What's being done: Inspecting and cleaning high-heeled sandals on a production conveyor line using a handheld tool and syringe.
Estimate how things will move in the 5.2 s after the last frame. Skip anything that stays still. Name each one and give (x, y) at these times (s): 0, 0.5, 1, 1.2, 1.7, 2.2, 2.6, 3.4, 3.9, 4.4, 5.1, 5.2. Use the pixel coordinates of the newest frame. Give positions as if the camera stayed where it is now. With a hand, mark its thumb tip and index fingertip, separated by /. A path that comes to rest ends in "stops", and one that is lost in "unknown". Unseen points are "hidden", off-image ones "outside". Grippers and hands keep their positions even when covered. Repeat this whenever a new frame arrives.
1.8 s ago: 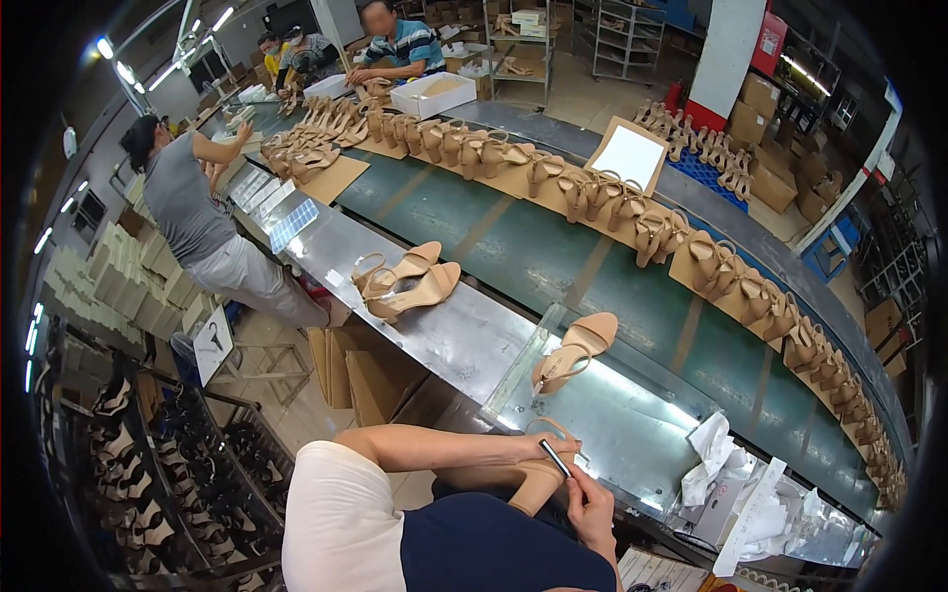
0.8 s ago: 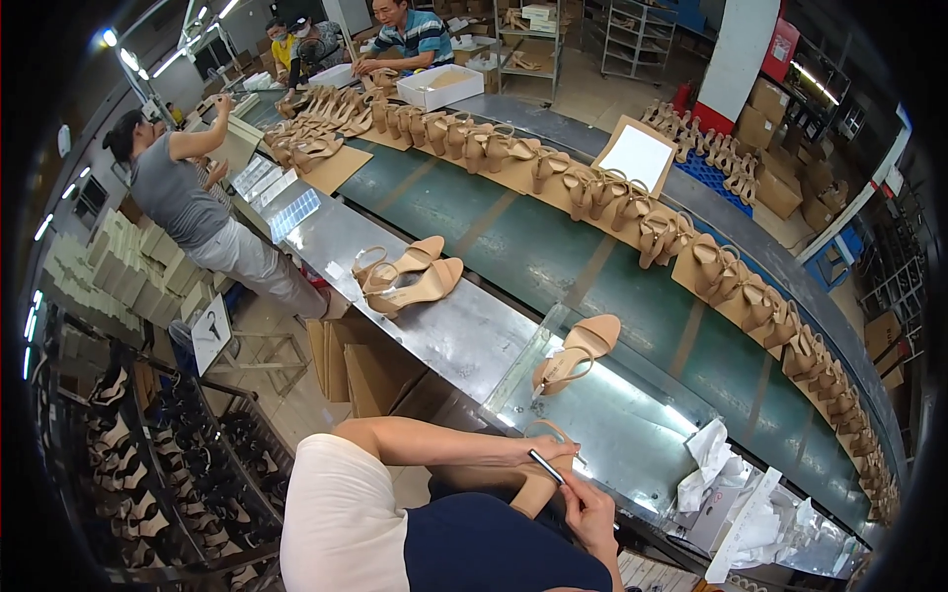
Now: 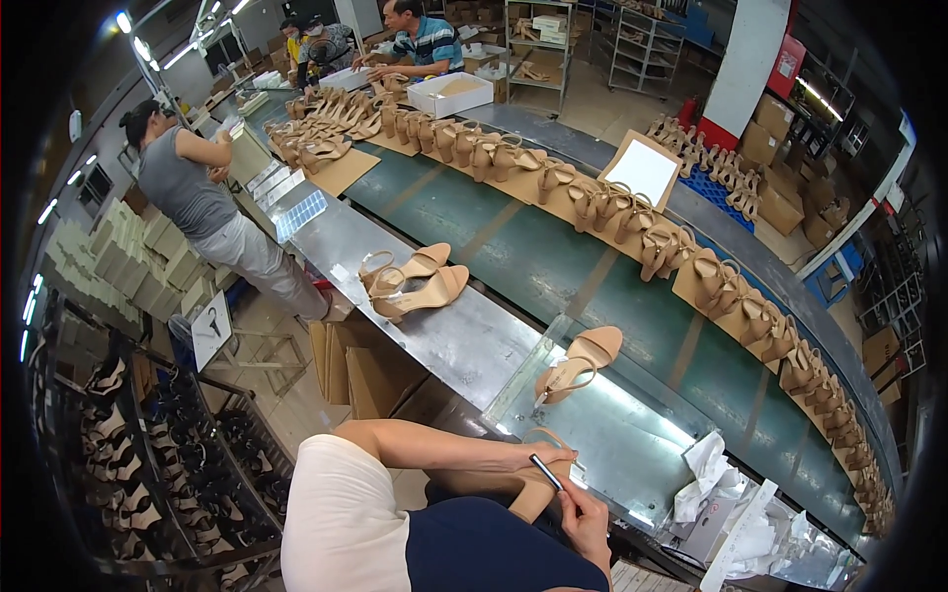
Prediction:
beige block-heel sandal: (508, 484) (509, 485) (508, 489) (514, 489) (517, 486) (512, 485) (507, 480) (513, 465) (510, 471) (505, 472) stops
slim metal rod tool: (547, 474) (547, 475) (546, 474) (555, 478) (556, 473) (553, 473) (548, 466) (548, 454) (547, 459) stops
right hand: (563, 495)/(562, 479) (564, 496)/(563, 481) (565, 497)/(563, 482) (568, 501)/(568, 487) (571, 493)/(570, 479) (570, 492)/(570, 479) (561, 487)/(563, 475) (566, 478)/(566, 460) (565, 484)/(565, 468) stops

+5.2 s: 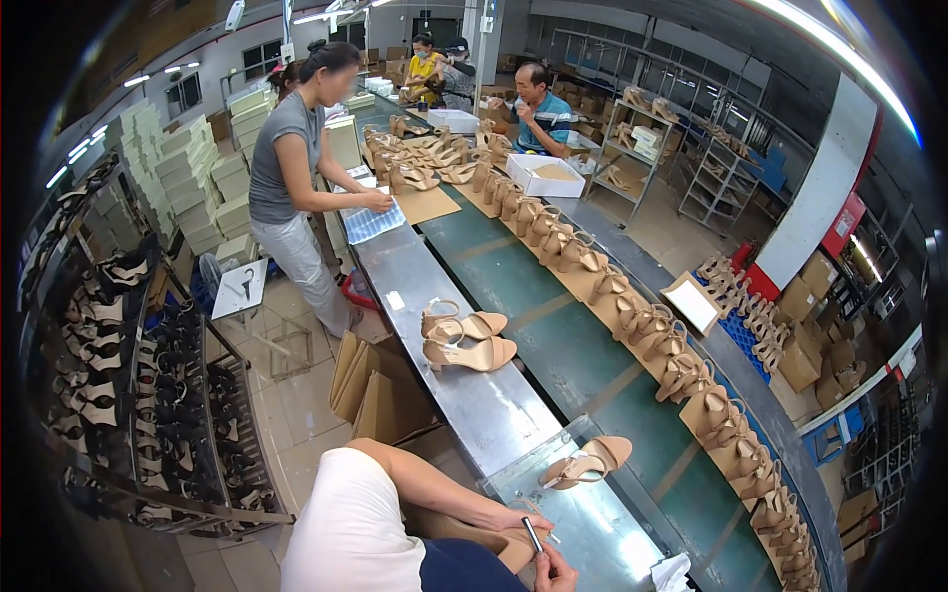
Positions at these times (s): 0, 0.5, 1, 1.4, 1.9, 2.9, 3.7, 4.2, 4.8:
beige block-heel sandal: (486, 540) (485, 539) (484, 539) (482, 540) (483, 543) (483, 547) (503, 541) (532, 559) (537, 560)
slim metal rod tool: (533, 536) (532, 536) (530, 535) (530, 534) (532, 534) (534, 543) (547, 550) (562, 563) (565, 565)
right hand: (542, 560)/(546, 543) (541, 561)/(544, 547) (540, 559)/(542, 548) (536, 558)/(538, 547) (538, 557)/(541, 547) (542, 564)/(542, 552) (541, 572)/(546, 557) (552, 583)/(559, 569) (556, 584)/(563, 570)

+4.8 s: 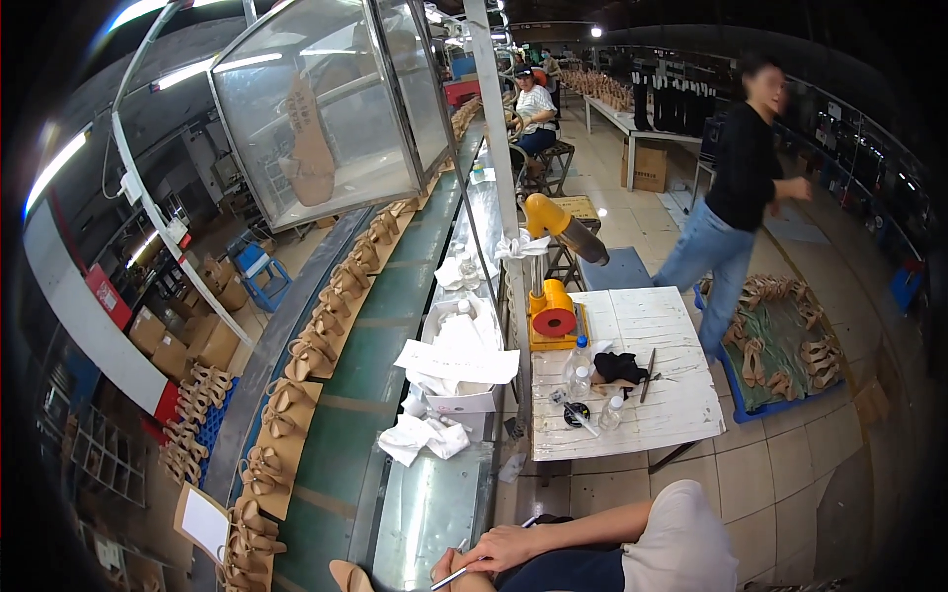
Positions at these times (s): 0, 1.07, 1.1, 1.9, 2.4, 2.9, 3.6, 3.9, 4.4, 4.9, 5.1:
beige block-heel sandal: (471, 583) (478, 589) (478, 589) (466, 587) outside outside outside outside stops
slim metal rod tool: (450, 577) (453, 585) (453, 584) (442, 580) (445, 584) (439, 570) (443, 589) (443, 551) (449, 586) (458, 577) (429, 547)
left hand: (442, 554)/(469, 551) (432, 540)/(462, 543) (429, 536)/(460, 539) (411, 526)/(444, 527) (445, 559)/(474, 565) (452, 552)/(484, 558) (450, 564)/(485, 570) stops
right hand: (471, 570)/(458, 571) (475, 575)/(462, 573) (475, 574)/(462, 573) (463, 568)/(448, 569) (472, 571)/(459, 570) (462, 553)/(435, 557) (468, 568)/(445, 574) (463, 557)/(440, 556) (477, 564)/(456, 570) (477, 574)/(458, 575) (447, 546)/(424, 544)

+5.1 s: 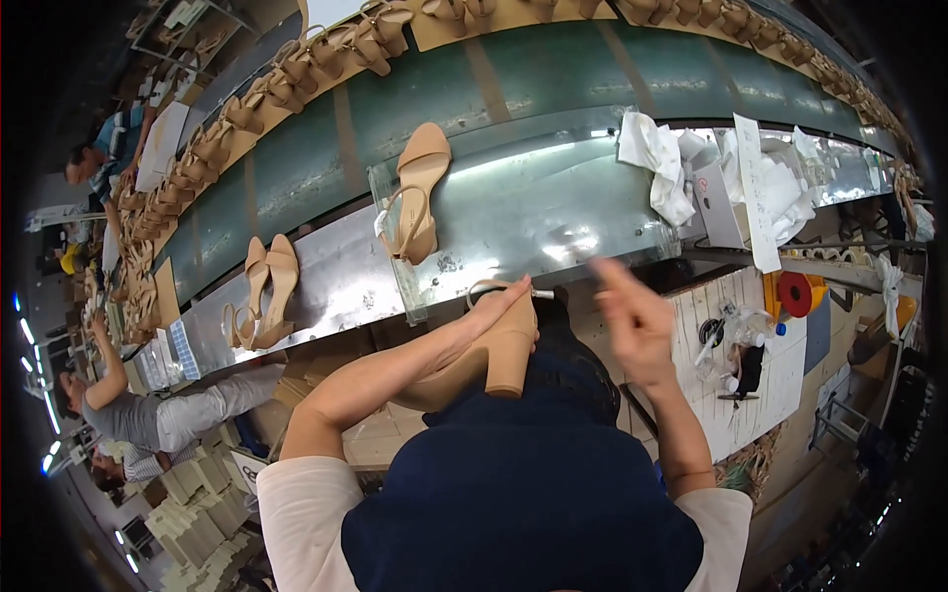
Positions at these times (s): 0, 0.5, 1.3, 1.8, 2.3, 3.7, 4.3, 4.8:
beige block-heel sandal: (477, 357) (480, 355) (499, 339) (505, 296) (488, 288) (483, 356) (547, 307) (599, 299)
slim metal rod tool: (592, 269) (516, 328) (622, 234) (507, 269) hidden (533, 263) (613, 291) (641, 294)
left hand: (529, 275)/(534, 316) (530, 274)/(531, 310) (527, 262)/(545, 303) (499, 249)/(524, 271) (485, 255)/(507, 275) (494, 336)/(508, 321) (541, 307)/(565, 295) (603, 300)/(625, 281)
right hand: (605, 294)/(597, 263) (544, 342)/(525, 320) (610, 252)/(608, 225) (558, 269)/(548, 255) (524, 206)/(517, 195) (557, 295)/(551, 268) (615, 330)/(618, 302) (634, 329)/(638, 307)

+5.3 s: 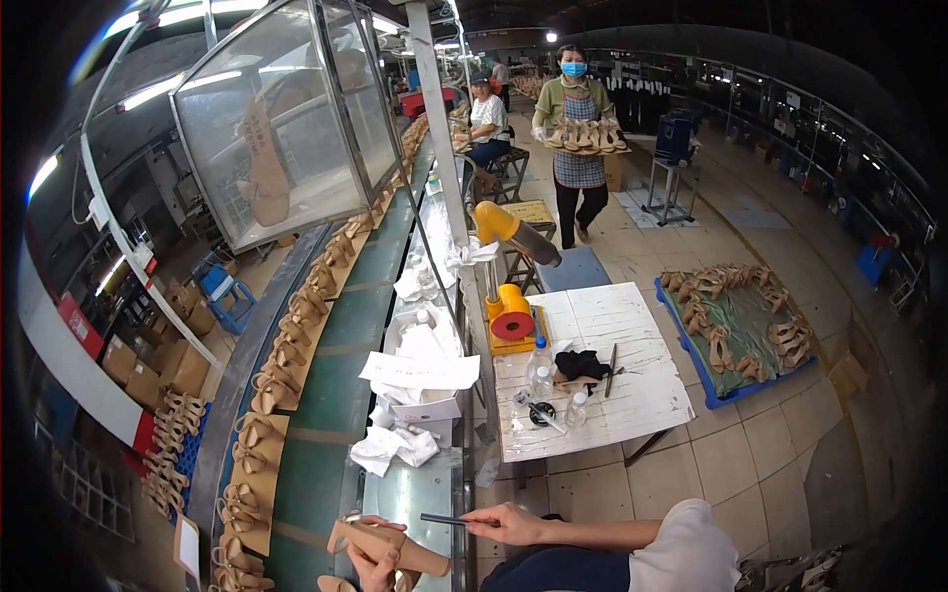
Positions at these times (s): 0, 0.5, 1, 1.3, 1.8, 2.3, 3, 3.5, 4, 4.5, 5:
beige block-heel sandal: (391, 551) (370, 559) (403, 521) (468, 512) (573, 483) (592, 509) (403, 545) (390, 557) (377, 554) stops
slim metal rod tool: (444, 519) (448, 524) (502, 501) (579, 510) (649, 523) (639, 517) (433, 502) (357, 545) (357, 514) (391, 520) (388, 515)
left hand: (394, 555)/(370, 525) (356, 554)/(336, 526) (418, 504)/(408, 475) (529, 490)/(530, 459) (568, 501)/(570, 471) (601, 498)/(592, 461) (352, 507)/(376, 508) (335, 533)/(353, 532) (355, 544)/(354, 535) (421, 554)/(394, 556) unknown
right hand: (470, 531)/(461, 521) (473, 533)/(464, 524) (522, 516)/(518, 505) (587, 533)/(584, 521) (648, 547)/(645, 535) (645, 538)/(645, 524) (463, 503)/(443, 494) (381, 514)/(356, 523) (379, 533)/(364, 521) (416, 531)/(420, 522) (411, 525)/(405, 521)

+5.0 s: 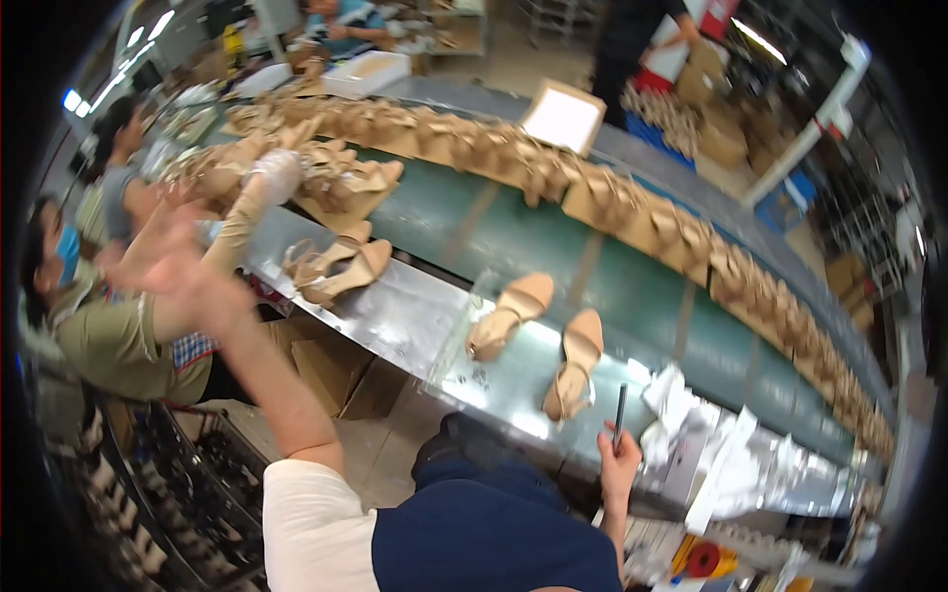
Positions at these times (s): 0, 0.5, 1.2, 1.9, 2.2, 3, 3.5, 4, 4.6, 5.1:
beige block-heel sandal: (508, 315) (507, 323) (545, 327) (533, 335) (527, 375) (534, 380) (530, 371) (538, 371) (542, 376) (543, 378)
slim metal rod tool: (619, 414) (621, 427) (595, 379) (586, 388) (587, 371) (650, 357) (582, 335) (660, 366) (735, 350) (604, 333)
left hand: (178, 242)/(145, 235) (472, 380)/(480, 333) (547, 348)/(530, 323) (547, 312)/(554, 308) (539, 322)/(564, 354) (553, 323)/(572, 365) (541, 312)/(569, 350) (545, 313)/(574, 350) (551, 317)/(580, 354) (552, 320)/(580, 357)
right hand: (602, 436)/(605, 427) (606, 436)/(591, 436) (601, 406)/(604, 387) (591, 414)/(593, 395) (599, 405)/(604, 380) (649, 393)/(662, 364) (609, 370)/(610, 339) (598, 380)/(598, 348) (658, 376)/(682, 345) (618, 376)/(632, 337)

